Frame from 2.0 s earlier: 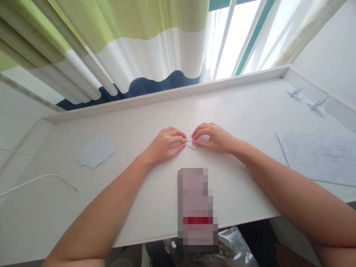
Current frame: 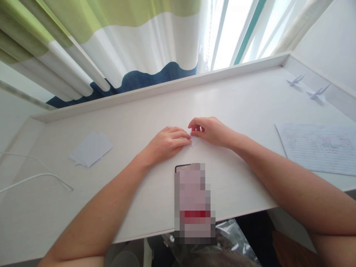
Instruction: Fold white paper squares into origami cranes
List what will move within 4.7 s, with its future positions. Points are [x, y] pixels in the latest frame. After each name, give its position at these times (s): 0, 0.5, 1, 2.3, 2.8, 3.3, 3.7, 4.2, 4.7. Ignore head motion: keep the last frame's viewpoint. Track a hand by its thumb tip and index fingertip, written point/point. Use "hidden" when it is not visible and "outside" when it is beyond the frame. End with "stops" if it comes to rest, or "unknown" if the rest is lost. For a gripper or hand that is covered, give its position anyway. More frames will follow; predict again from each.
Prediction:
left hand: [186, 143]/[190, 147] [187, 145]/[190, 148] [190, 142]/[192, 143] [191, 144]/[191, 141] [191, 145]/[189, 138] [187, 138]/[188, 138] [191, 141]/[187, 137] [191, 142]/[185, 130] [191, 142]/[187, 140]
right hand: [193, 132]/[189, 132] [193, 140]/[189, 137] [192, 140]/[189, 136] [191, 137]/[192, 137] [191, 134]/[192, 136] stops

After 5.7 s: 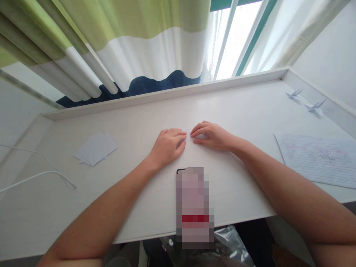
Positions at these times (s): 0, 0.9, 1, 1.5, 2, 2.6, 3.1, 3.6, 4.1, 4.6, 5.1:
left hand: [184, 141]/[189, 139] [183, 136]/[187, 135] [182, 136]/[187, 135] [184, 136]/[190, 137] [180, 139]/[189, 138] [186, 142]/[191, 143] [190, 142]/[191, 142] stops
right hand: [194, 141]/[190, 142] [192, 133]/[194, 136] [192, 133]/[194, 135] [191, 135]/[188, 135] [192, 137]/[189, 136] [196, 142]/[193, 145] [193, 143]/[195, 147] [193, 143]/[189, 143] [196, 145]/[192, 143] [192, 140]/[193, 137] [193, 136]/[194, 139]

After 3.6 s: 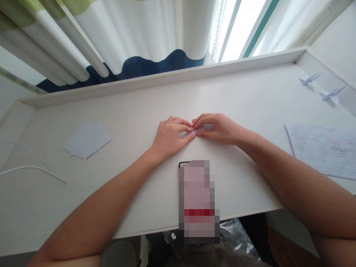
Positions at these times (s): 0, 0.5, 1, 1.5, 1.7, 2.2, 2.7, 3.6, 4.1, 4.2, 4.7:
right hand: [196, 133]/[192, 134] [199, 135]/[195, 134] [195, 130]/[196, 127] [196, 126]/[197, 129] [196, 127]/[196, 129] [199, 127]/[197, 128] [199, 127]/[196, 128] [199, 125]/[199, 128] [199, 126]/[200, 129] [197, 129]/[197, 128] [196, 130]/[199, 128]

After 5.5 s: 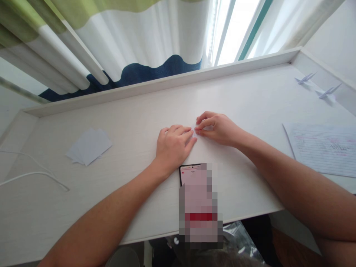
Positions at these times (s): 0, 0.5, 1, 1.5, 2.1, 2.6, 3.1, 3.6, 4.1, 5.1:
left hand: [194, 138]/[194, 136] [193, 138]/[195, 135] [187, 139]/[195, 136] [187, 139]/[195, 136] [196, 134]/[194, 136] [195, 136]/[194, 136] [195, 136]/[193, 135] [195, 137]/[189, 128] [194, 140]/[190, 131] [194, 138]/[185, 114]
right hand: [196, 131]/[194, 134] [196, 131]/[195, 135] [195, 131]/[196, 134] [193, 139]/[195, 136] [196, 132]/[195, 136] [199, 126]/[196, 127] [196, 126]/[195, 126] [196, 129]/[193, 127] [197, 134]/[192, 123] [196, 130]/[192, 112]

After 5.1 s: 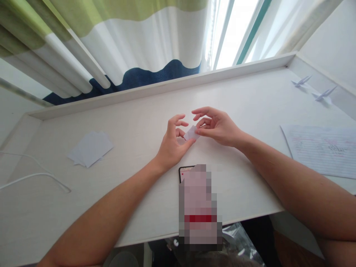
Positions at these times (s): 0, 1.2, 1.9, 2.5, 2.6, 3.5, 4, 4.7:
left hand: [194, 140]/[184, 117] [186, 137]/[189, 137] [190, 141]/[189, 145] [188, 138]/[191, 140] [189, 136]/[191, 138] [190, 138]/[190, 136] [189, 137]/[190, 135] [190, 137]/[194, 137]
right hand: [195, 132]/[191, 115] [197, 134]/[194, 139] [194, 132]/[196, 135] [193, 131]/[196, 134] [193, 131]/[196, 134] [193, 131]/[196, 134] [193, 131]/[196, 134] [199, 124]/[202, 128]

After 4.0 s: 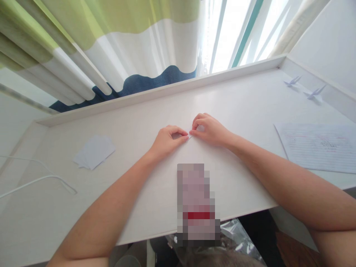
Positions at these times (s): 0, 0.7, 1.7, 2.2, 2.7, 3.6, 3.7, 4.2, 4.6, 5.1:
left hand: [186, 138]/[188, 136] [188, 138]/[191, 138] [188, 139]/[191, 140] [188, 140]/[192, 140] [188, 139]/[193, 139] [188, 140]/[192, 140] [188, 139]/[192, 140] [188, 140]/[192, 139] [188, 140]/[191, 136] [187, 132]/[181, 134]
right hand: [190, 132]/[194, 135] [196, 126]/[199, 129] [191, 132]/[195, 127] [191, 129]/[196, 126] [195, 128]/[195, 130] [190, 134]/[198, 128] [192, 130]/[200, 126] [192, 130]/[192, 131] [191, 129]/[193, 121] [191, 127]/[189, 120]

